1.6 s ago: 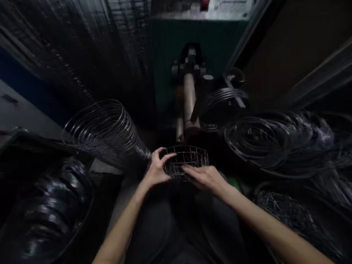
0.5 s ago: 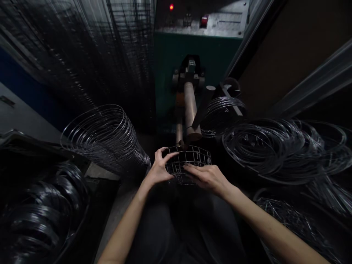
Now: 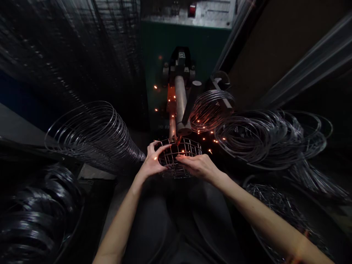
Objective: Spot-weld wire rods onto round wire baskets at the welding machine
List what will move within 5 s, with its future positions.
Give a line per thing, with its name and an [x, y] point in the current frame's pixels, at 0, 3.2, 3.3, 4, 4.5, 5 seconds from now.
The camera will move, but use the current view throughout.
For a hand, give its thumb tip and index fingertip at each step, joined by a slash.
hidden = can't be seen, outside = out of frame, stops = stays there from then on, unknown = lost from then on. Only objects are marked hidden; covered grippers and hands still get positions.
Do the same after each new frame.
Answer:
round wire basket: [180, 158] [178, 163] [179, 164] [186, 167] [179, 163] [180, 165]
left hand: [169, 167]/[170, 147] [168, 173]/[155, 146] [172, 178]/[163, 152] [180, 182]/[178, 161] [174, 175]/[173, 155] [175, 178]/[173, 156]

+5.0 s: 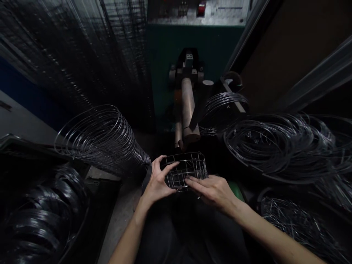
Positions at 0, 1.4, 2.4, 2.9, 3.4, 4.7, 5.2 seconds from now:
round wire basket: [185, 172] [182, 155] [181, 165] [180, 166] [178, 165] [177, 158] [173, 151]
left hand: [179, 186]/[177, 162] [173, 157]/[173, 137] [171, 177]/[161, 148] [180, 182]/[180, 158] [179, 178]/[179, 154] [176, 158]/[175, 135] unknown
right hand: [197, 184]/[185, 179] [189, 150]/[190, 150] [204, 190]/[199, 180] [189, 181]/[184, 175] [191, 176]/[183, 171] [187, 149]/[188, 149] [292, 208]/[286, 204]

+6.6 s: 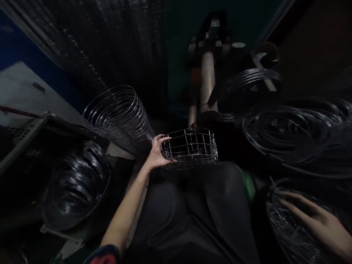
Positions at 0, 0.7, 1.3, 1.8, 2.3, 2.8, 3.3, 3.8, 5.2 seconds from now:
round wire basket: [189, 149] [197, 152] [201, 152] [201, 145] [197, 141] [192, 136] [194, 134] [189, 145] [198, 147]
short wire rod: [277, 194] [202, 174] hidden hidden hidden hidden hidden hidden hidden
left hand: [177, 162]/[170, 139] [189, 164]/[187, 143] [193, 165]/[190, 143] [191, 154]/[190, 133] [190, 148]/[189, 126] [189, 138]/[188, 118] [179, 144]/[166, 119] [180, 159]/[173, 132] [192, 159]/[190, 133]
right hand: [280, 201]/[275, 197] [197, 165]/[191, 159] [207, 164]/[195, 159] [206, 153]/[195, 148] [205, 143]/[195, 139] [204, 132]/[202, 131] [223, 173]/[221, 178] [194, 162]/[193, 162] [205, 154]/[194, 147]

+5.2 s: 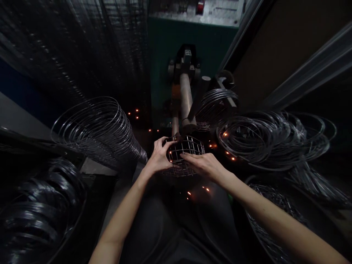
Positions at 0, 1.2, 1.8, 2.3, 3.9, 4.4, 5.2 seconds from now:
round wire basket: [184, 155] [177, 145] [182, 140] [182, 140] [182, 140] [180, 143] [184, 163]
left hand: [179, 168]/[176, 142] [176, 149]/[174, 127] [154, 161]/[143, 152] [169, 197]/[166, 183] [149, 167]/[145, 160] [168, 154]/[154, 130] [179, 178]/[175, 149]
right hand: [190, 162]/[180, 155] [185, 138]/[185, 139] [209, 168]/[210, 169] [219, 187]/[226, 177] unknown

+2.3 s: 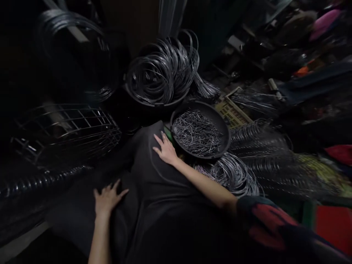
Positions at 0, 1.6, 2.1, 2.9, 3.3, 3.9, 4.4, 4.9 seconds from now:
round wire basket: [69, 136] [69, 136] [72, 146] [83, 172] [87, 165] [77, 162] [74, 163] [68, 161]
short wire rod: hidden hidden hidden hidden [112, 177] [103, 172] hidden hidden
left hand: [126, 190]/[117, 181] [72, 196]/[59, 194] [70, 171]/[8, 161] [97, 187]/[50, 169] [92, 179]/[54, 164] [84, 176]/[52, 160] [80, 175]/[47, 159] [72, 164]/[34, 148]

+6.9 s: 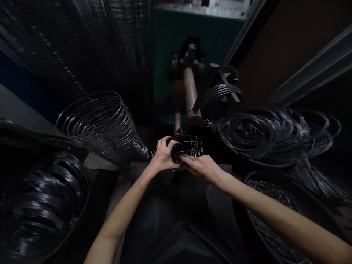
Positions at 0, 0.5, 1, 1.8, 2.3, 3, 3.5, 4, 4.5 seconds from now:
round wire basket: [180, 153] [179, 149] [179, 151] [179, 153] [181, 162] [187, 166] [192, 176] [202, 185] [186, 168]
left hand: [180, 166]/[178, 144] [181, 161]/[179, 140] [182, 159]/[178, 135] [182, 165]/[179, 143] [185, 176]/[184, 156] [193, 179]/[194, 162] [187, 193]/[191, 177] [186, 206]/[186, 193] [189, 184]/[188, 162]
right hand: [186, 165]/[180, 159] [190, 158]/[182, 151] [188, 155]/[183, 151] [190, 164]/[185, 162] [191, 172]/[188, 169] [197, 173]/[196, 173] [216, 161]/[213, 160] [198, 203]/[193, 203] [224, 148]/[223, 149]

